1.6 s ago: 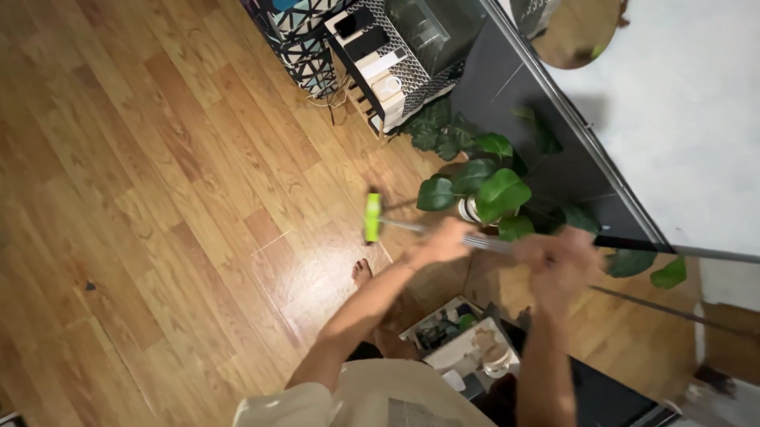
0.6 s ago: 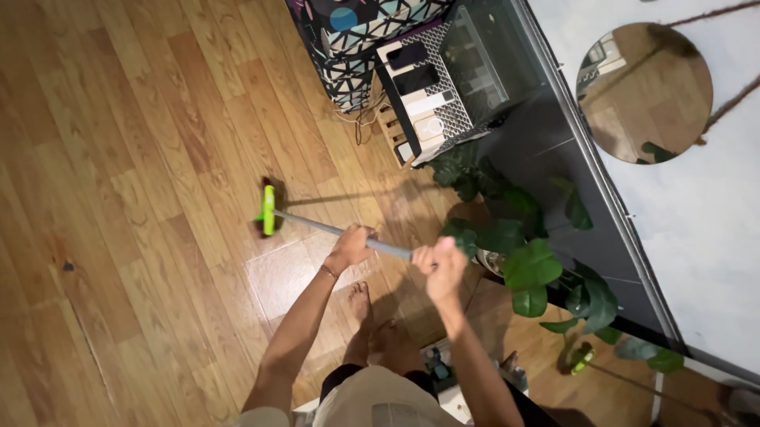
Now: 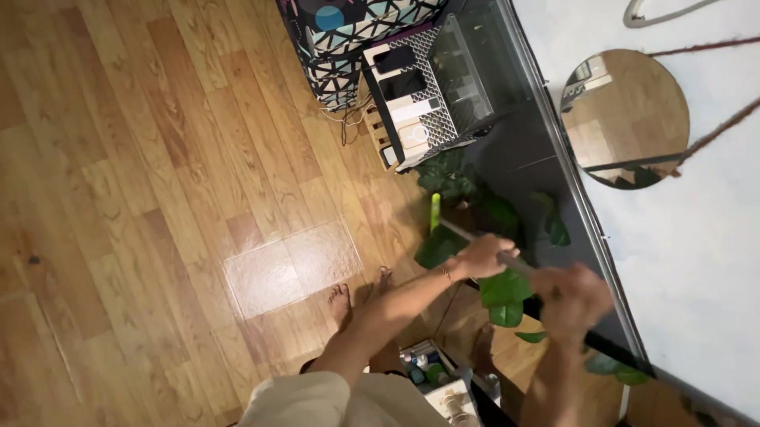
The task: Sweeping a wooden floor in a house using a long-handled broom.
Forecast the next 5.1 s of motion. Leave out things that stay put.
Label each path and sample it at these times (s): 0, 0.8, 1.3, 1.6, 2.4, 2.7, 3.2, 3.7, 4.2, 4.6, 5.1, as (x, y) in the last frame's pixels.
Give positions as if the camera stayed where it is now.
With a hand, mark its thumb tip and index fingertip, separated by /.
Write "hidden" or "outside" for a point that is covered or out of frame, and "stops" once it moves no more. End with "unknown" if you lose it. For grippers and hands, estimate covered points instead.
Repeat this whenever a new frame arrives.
long-handled broom with green head: (463, 234) (323, 229) (378, 184) (290, 183) (336, 131) (287, 136) (197, 91) outside outside outside outside
left hand: (515, 257)/(500, 264) (369, 240)/(368, 234) (425, 195)/(432, 185) (343, 191)/(345, 180) (404, 151)/(401, 154) (355, 161)/(362, 148) (268, 115)/(271, 100) (271, 26)/(282, 18) (264, 9)/outside (268, 13)/(284, 3) (311, 14)/(310, 27)
right hand: (571, 283)/(550, 279) (444, 225)/(434, 244) (480, 162)/(470, 197) (371, 150)/(366, 176) (394, 83)/(406, 117) (362, 80)/(362, 122) (289, 31)/(284, 70) outside outside outside outside

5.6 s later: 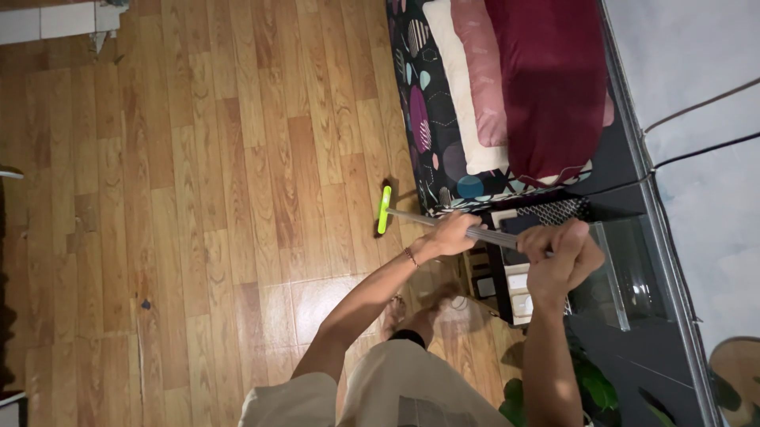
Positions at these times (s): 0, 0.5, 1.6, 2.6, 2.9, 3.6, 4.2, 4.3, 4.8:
long-handled broom with green head: (431, 222) (431, 235) (395, 165) (374, 73) (325, 98) outside outside outside outside
left hand: (484, 230)/(474, 235) (471, 252)/(481, 246) (442, 187)/(442, 179) (428, 105)/(427, 107) (370, 126)/(371, 123) (442, 27)/(451, 23) (336, 39)/(334, 35) (325, 38)/(324, 35) (342, 2)/outside
right hand: (582, 226)/(554, 254) (534, 242)/(524, 272) (463, 138)/(449, 168) (430, 15)/(426, 49) (403, 60)/(393, 86) outside outside outside outside

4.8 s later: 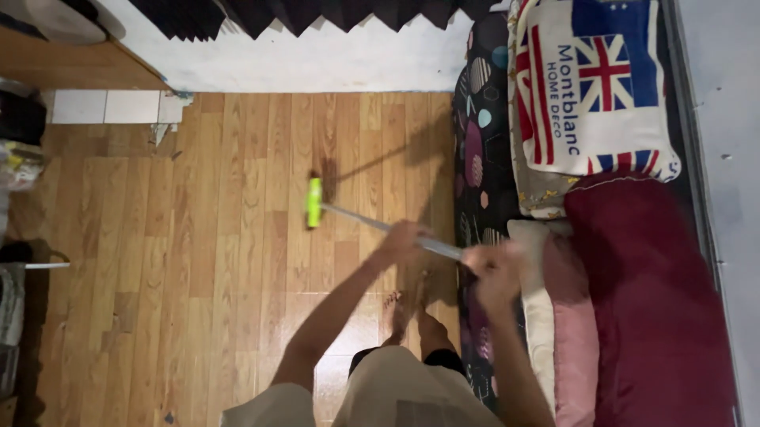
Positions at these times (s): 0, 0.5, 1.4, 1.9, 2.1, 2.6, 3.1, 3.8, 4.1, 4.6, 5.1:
long-handled broom with green head: (382, 227) (451, 199) (484, 131) (371, 130) (334, 127) (468, 51) (363, 76) (477, 12) (406, 22) (302, 34) (199, 22)
left hand: (428, 246)/(434, 240) (496, 215)/(488, 222) (532, 170)/(538, 160) (409, 151)/(407, 149) (371, 151)/(373, 149) (512, 81)/(512, 83) (397, 104)/(396, 104) (525, 50)/(519, 55) (449, 58)/(447, 54) (350, 55)/(350, 56) (252, 5)/(246, 14)
right hand: (476, 255)/(476, 260) (545, 183)/(527, 207) (651, 100)/(619, 136) (458, 103)/(447, 122) (421, 91)/(412, 112) (526, 9)/(529, 36) (438, 49)/(432, 62) outside outside outside outside

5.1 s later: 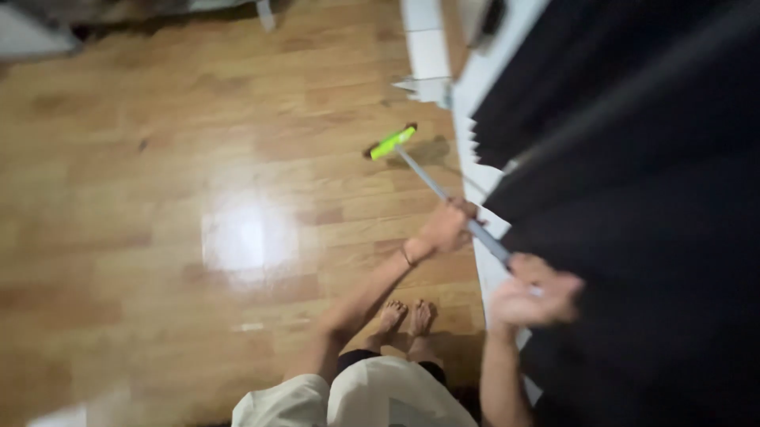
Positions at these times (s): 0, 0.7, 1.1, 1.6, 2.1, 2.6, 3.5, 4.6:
long-handled broom with green head: (439, 193) (343, 314) (385, 216) (324, 319) (279, 327) (237, 296) (129, 304) (0, 406)
left hand: (482, 230)/(474, 221) (373, 264)/(375, 271) (427, 204)/(421, 209) (378, 286)/(369, 280) (328, 280)/(321, 277) (302, 271)/(302, 276) (203, 258)/(207, 260) (93, 356)/(97, 362)
right hand: (572, 289)/(542, 284) (376, 254)/(397, 261) (397, 259)/(420, 264) (373, 261)/(398, 258) (283, 290)/(314, 303) (231, 353)/(249, 353) (84, 274)/(112, 292) outside

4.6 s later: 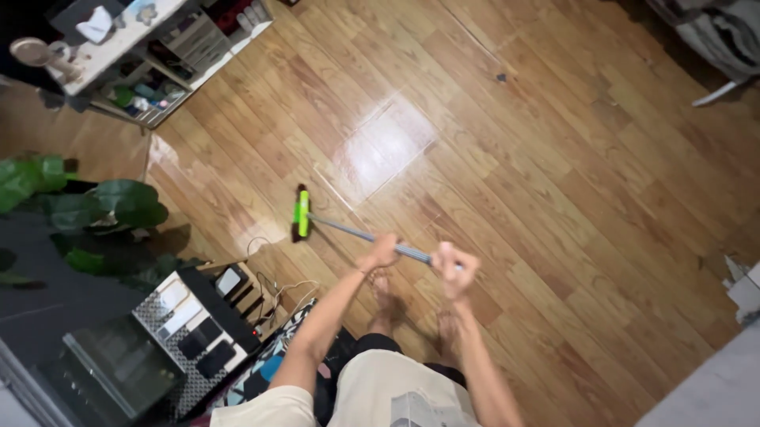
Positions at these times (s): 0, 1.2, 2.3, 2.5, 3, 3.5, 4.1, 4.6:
long-handled broom with green head: (368, 237) (310, 163) (393, 109) (293, 91) (345, 68) (369, 40) (269, 6) outside
left hand: (409, 245)/(402, 249) (350, 187)/(343, 184) (430, 169)/(424, 161) (331, 140)/(334, 134) (389, 131)/(402, 120) (410, 107)/(404, 105) (311, 54)/(308, 43) (471, 59)/(461, 58)
right hand: (446, 243)/(445, 268) (377, 166)/(373, 186) (509, 132)/(486, 164) (360, 88)/(358, 98) (368, 18)/(354, 51) (381, 10)/(368, 52) outside/(313, 14) outside

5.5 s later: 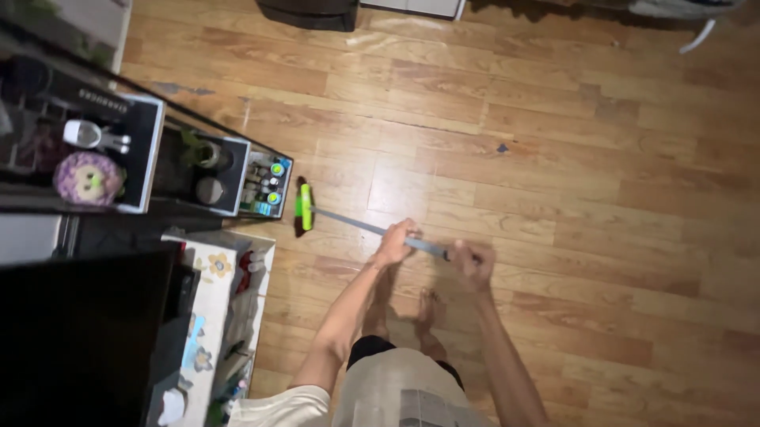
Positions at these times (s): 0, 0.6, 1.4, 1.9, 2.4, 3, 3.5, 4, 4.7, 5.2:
long-handled broom with green head: (378, 230) (509, 219) (376, 144) (540, 126) (441, 89) (293, 86) (433, 66) (352, 15) (251, 20) outside
left hand: (414, 238)/(416, 231) (531, 254)/(521, 253) (413, 167)/(412, 166) (561, 171)/(554, 170) (487, 150)/(481, 139) (338, 120)/(338, 110) (472, 125)/(470, 131) (405, 79)/(410, 71) (298, 54)/(298, 37) (436, 33)/(428, 44)
right hand: (463, 241)/(463, 264) (497, 254)/(495, 275) (454, 148)/(448, 166) (556, 141)/(554, 160) (601, 106)/(594, 129) (365, 88)/(357, 101) (442, 55)/(435, 51) outside (321, 8)/(312, 16) outside

